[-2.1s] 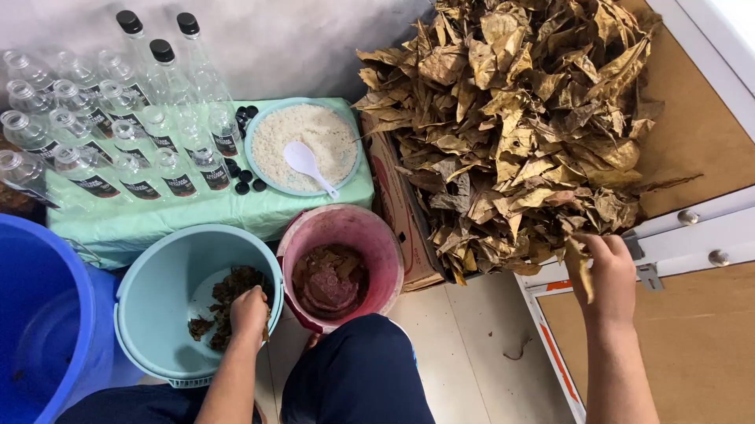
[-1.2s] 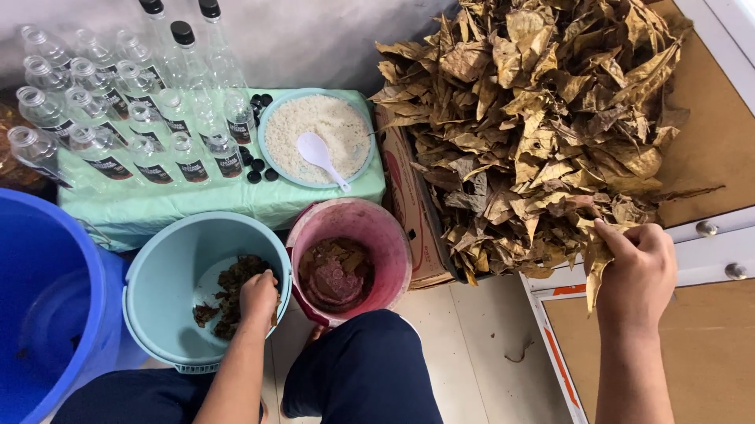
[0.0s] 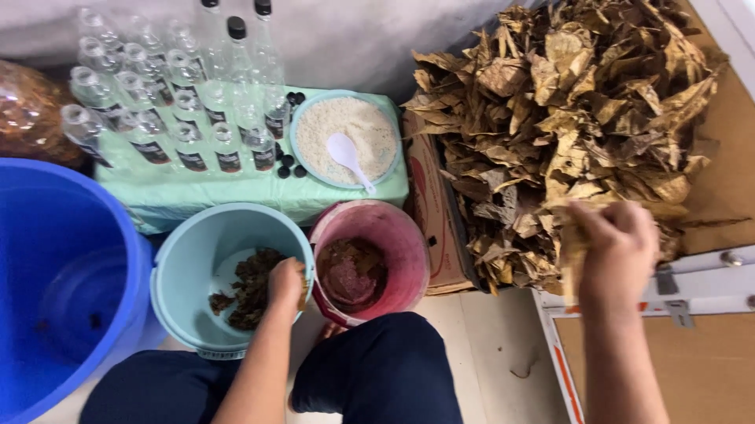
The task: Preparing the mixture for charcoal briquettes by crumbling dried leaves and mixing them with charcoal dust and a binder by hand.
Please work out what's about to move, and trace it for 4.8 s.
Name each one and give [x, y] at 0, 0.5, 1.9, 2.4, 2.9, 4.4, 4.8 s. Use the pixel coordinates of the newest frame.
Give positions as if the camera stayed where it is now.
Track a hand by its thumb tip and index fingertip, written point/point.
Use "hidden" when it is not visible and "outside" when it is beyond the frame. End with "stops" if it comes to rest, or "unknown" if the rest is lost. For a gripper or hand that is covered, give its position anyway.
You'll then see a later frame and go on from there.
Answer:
long yellow dried leaf: [573, 253] [269, 245] [263, 250] [260, 255] [258, 261] hidden hidden
left hand: [294, 263]/[305, 269] [250, 213]/[284, 223] [235, 235]/[234, 230] [240, 230]/[241, 238] [241, 245]/[267, 250] [230, 240]/[246, 246] [247, 243]/[255, 245]
right hand: [579, 203]/[594, 234] [265, 257]/[268, 248] [276, 235]/[245, 245] [258, 238]/[260, 237] [253, 247]/[247, 223] [249, 253]/[246, 249] [258, 248]/[259, 273]

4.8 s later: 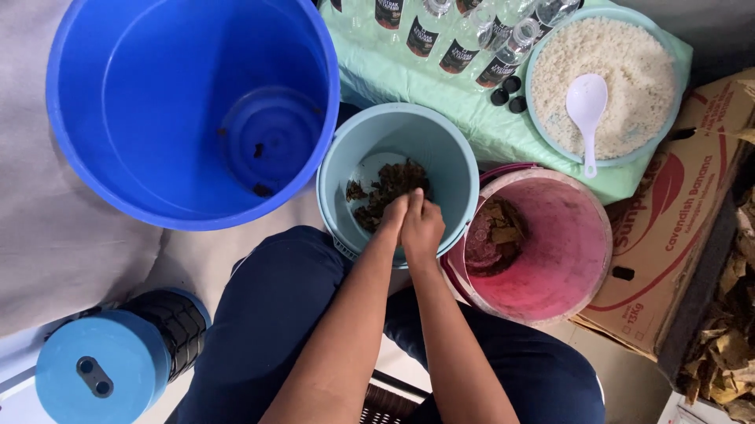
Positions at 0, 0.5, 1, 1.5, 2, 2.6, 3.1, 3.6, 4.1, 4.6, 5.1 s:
narrow brown dried leaf: hidden hidden hidden hidden hidden hidden hidden hidden [686, 274] [718, 291] [679, 270]
left hand: [408, 172]/[408, 175] [431, 182]/[430, 195] [415, 180]/[408, 197] [403, 162]/[404, 180] [395, 179]/[389, 181] [422, 191]/[426, 193] [552, 246]/[557, 250] [677, 271]/[658, 275] [700, 250]/[710, 261] [703, 270]/[731, 264] [642, 243]/[685, 241]
right hand: [423, 191]/[408, 217] [425, 202]/[428, 196] [402, 208]/[402, 205] [413, 201]/[411, 172] [408, 190]/[407, 183] [474, 187]/[470, 175] outside outside [699, 295]/[721, 285] [743, 334]/outside [697, 323]/[709, 316]

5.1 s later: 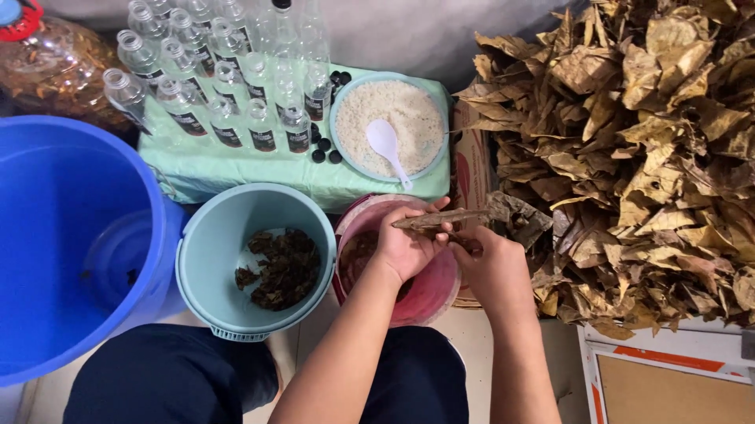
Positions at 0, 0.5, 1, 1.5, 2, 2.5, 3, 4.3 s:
narrow brown dried leaf: [439, 219] [355, 219] [284, 253] [274, 244] hidden hidden hidden hidden
left hand: [417, 211]/[444, 197] [344, 231]/[357, 201] [288, 215]/[284, 240] [275, 221]/[270, 232] [245, 210]/[264, 229] [287, 254]/[285, 252] [294, 257]/[297, 258] [299, 256]/[302, 257]
right hand: [452, 249]/[461, 241] [385, 246]/[388, 240] [282, 219]/[278, 211] [274, 240]/[274, 233] [281, 243]/[281, 235] [547, 113]/[548, 111] [587, 83]/[588, 74] [596, 73]/[602, 52]

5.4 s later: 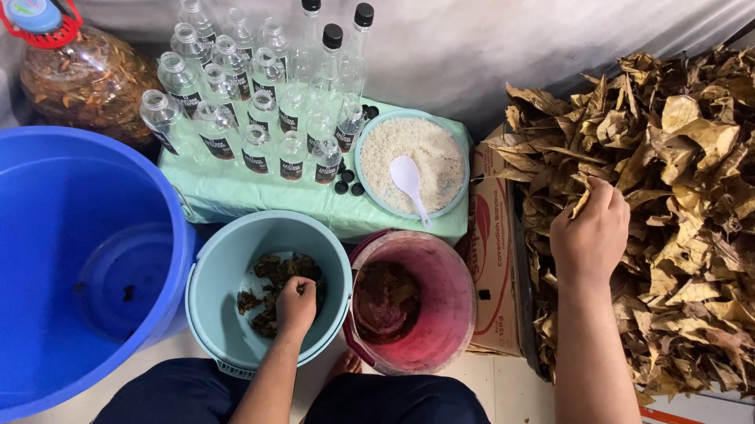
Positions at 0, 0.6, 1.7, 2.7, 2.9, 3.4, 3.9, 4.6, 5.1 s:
small tan dried leaf: [582, 198] [560, 223] [291, 275] [265, 289] [276, 284] hidden hidden hidden hidden
left hand: [311, 287]/[313, 288] [301, 278]/[310, 274] [268, 246]/[273, 271] [213, 262]/[242, 279] [254, 260]/[266, 271] [298, 253]/[305, 246] [325, 255]/[324, 249] [282, 263]/[295, 286] [301, 264]/[303, 287]
right hand: [583, 204]/[590, 184] [560, 233]/[565, 209] [294, 293]/[302, 243] [281, 295]/[278, 289] [291, 285]/[290, 281] [303, 272]/[297, 279] [310, 276]/[303, 276] [360, 257]/[359, 251] [553, 255]/[589, 246]

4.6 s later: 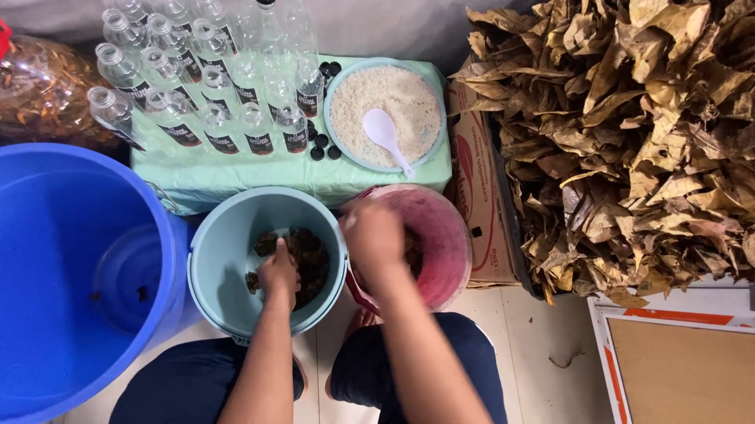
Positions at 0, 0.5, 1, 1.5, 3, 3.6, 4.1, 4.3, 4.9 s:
small brown dried leaf: hidden hidden [556, 188] [421, 206] hidden hidden hidden hidden hidden
left hand: [278, 242]/[295, 262] [295, 240]/[301, 261] [296, 239]/[304, 260] [308, 226]/[317, 238] [281, 230]/[288, 219] [256, 222]/[275, 213] [287, 225]/[300, 228] [285, 227]/[306, 230] [278, 221]/[294, 239]
right hand: [349, 221]/[348, 215] [548, 181]/[585, 162] [562, 182]/[568, 181] [426, 225]/[422, 222] [288, 231]/[275, 224] [286, 235]/[276, 227] [303, 224]/[299, 239] [307, 237]/[305, 217] [291, 230]/[279, 220]

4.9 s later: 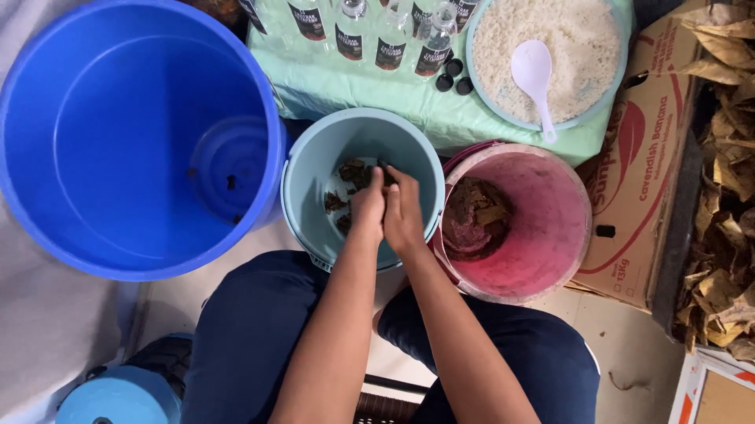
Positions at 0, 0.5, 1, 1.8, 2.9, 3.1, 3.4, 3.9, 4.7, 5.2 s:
broad tan dried leaf: hidden hidden hidden hidden outside outside outside outside outside [648, 210]
left hand: [380, 165]/[388, 189] [362, 156]/[381, 156] [381, 173]/[399, 177] [355, 189]/[352, 189] outside outside outside outside outside [654, 196]/[647, 204]
right hand: [398, 184]/[387, 167] [383, 188]/[370, 191] [377, 200]/[374, 204] [377, 215]/[371, 184] outside outside outside outside outside outside

